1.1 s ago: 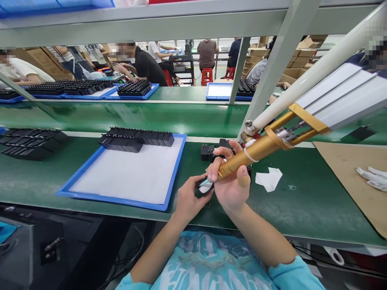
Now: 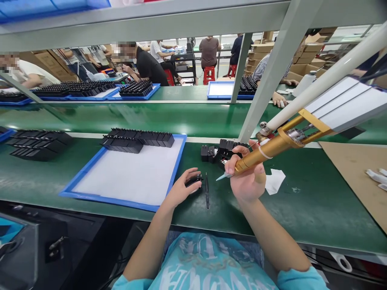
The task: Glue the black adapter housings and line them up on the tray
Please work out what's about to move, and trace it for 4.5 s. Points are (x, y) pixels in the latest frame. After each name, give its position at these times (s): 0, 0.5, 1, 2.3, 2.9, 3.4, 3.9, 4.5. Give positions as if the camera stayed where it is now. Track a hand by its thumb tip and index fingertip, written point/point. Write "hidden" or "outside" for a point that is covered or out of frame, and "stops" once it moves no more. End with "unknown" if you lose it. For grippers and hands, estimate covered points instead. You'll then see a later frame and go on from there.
gold glue dispenser gun: (272, 147) (279, 147) (280, 146) (280, 146) (281, 147) (276, 149) (296, 156) (271, 137)
black adapter housing: (193, 182) (195, 185) (194, 188) hidden (192, 189) (194, 196) (193, 181) (190, 189)
left hand: (200, 183)/(199, 171) (195, 185)/(199, 178) (199, 185)/(200, 181) (199, 186)/(200, 178) (187, 177)/(195, 172) (186, 184)/(196, 174) (197, 181)/(193, 169) (196, 192)/(190, 179)
right hand: (260, 162)/(250, 143) (262, 164)/(253, 148) (259, 164)/(254, 148) (257, 164)/(254, 147) (257, 163)/(259, 145) (257, 162)/(256, 144) (265, 167)/(277, 153) (281, 170)/(311, 163)

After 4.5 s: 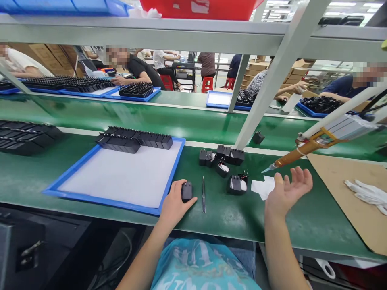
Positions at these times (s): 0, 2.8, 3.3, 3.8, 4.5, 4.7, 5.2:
black adapter housing: (187, 191) (197, 197) (204, 213) (199, 208) (139, 143) (141, 144) (140, 146)
black adapter housing: (258, 138) (258, 138) (258, 138) (258, 138) (258, 138) (258, 138) (173, 129)
left hand: (193, 195)/(188, 182) (192, 217)/(183, 192) (204, 211)/(201, 192) (203, 211)/(197, 189) (141, 191)/(140, 181) (141, 191)/(142, 181) (139, 192)/(143, 184)
right hand: (275, 175)/(301, 170) (200, 202)/(203, 187) (203, 199)/(198, 202) (199, 199)/(195, 200) (132, 140)/(138, 139) (135, 151)/(140, 138) (165, 122)/(169, 120)

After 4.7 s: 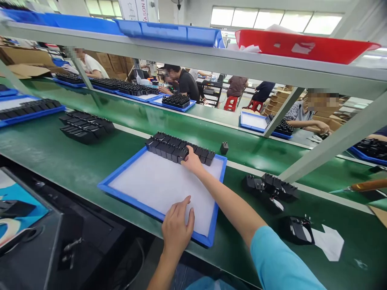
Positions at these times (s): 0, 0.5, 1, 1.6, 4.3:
black adapter housing: (224, 148) (218, 146) (219, 193) (229, 238) (190, 229)
left hand: (190, 209)/(191, 198) (188, 210)/(191, 201) (237, 228)/(221, 199) (297, 263)/(288, 228) (253, 247)/(235, 217)
right hand: (180, 162)/(185, 149) (213, 138)/(214, 136) (242, 188)/(230, 180) (266, 232)/(256, 245) (374, 267)/(345, 251)

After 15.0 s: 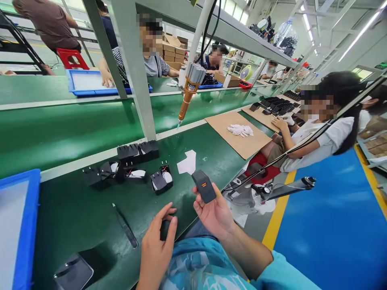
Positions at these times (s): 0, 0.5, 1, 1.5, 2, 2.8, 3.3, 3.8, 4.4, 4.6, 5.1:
black adapter housing: (74, 272) (74, 272) (74, 272) (74, 272) (74, 272) (74, 281) (75, 240) (63, 252) (65, 256) (71, 253) (63, 257)
black adapter housing: (204, 186) (206, 189) (205, 191) (181, 205) (151, 254) outside outside (77, 283) (89, 282) stops
left hand: (174, 218)/(170, 205) (174, 219)/(171, 205) (175, 219)/(171, 205) (177, 224)/(167, 204) (163, 247)/(152, 230) (125, 288)/(102, 275) unknown
right hand: (211, 183)/(200, 183) (212, 182)/(197, 190) (211, 185)/(196, 194) (184, 209)/(190, 194) (159, 249)/(150, 231) (63, 271)/(62, 271) (64, 258)/(62, 246) (63, 244)/(63, 239) (68, 248)/(68, 241) (64, 244)/(75, 237) (59, 240)/(66, 236)

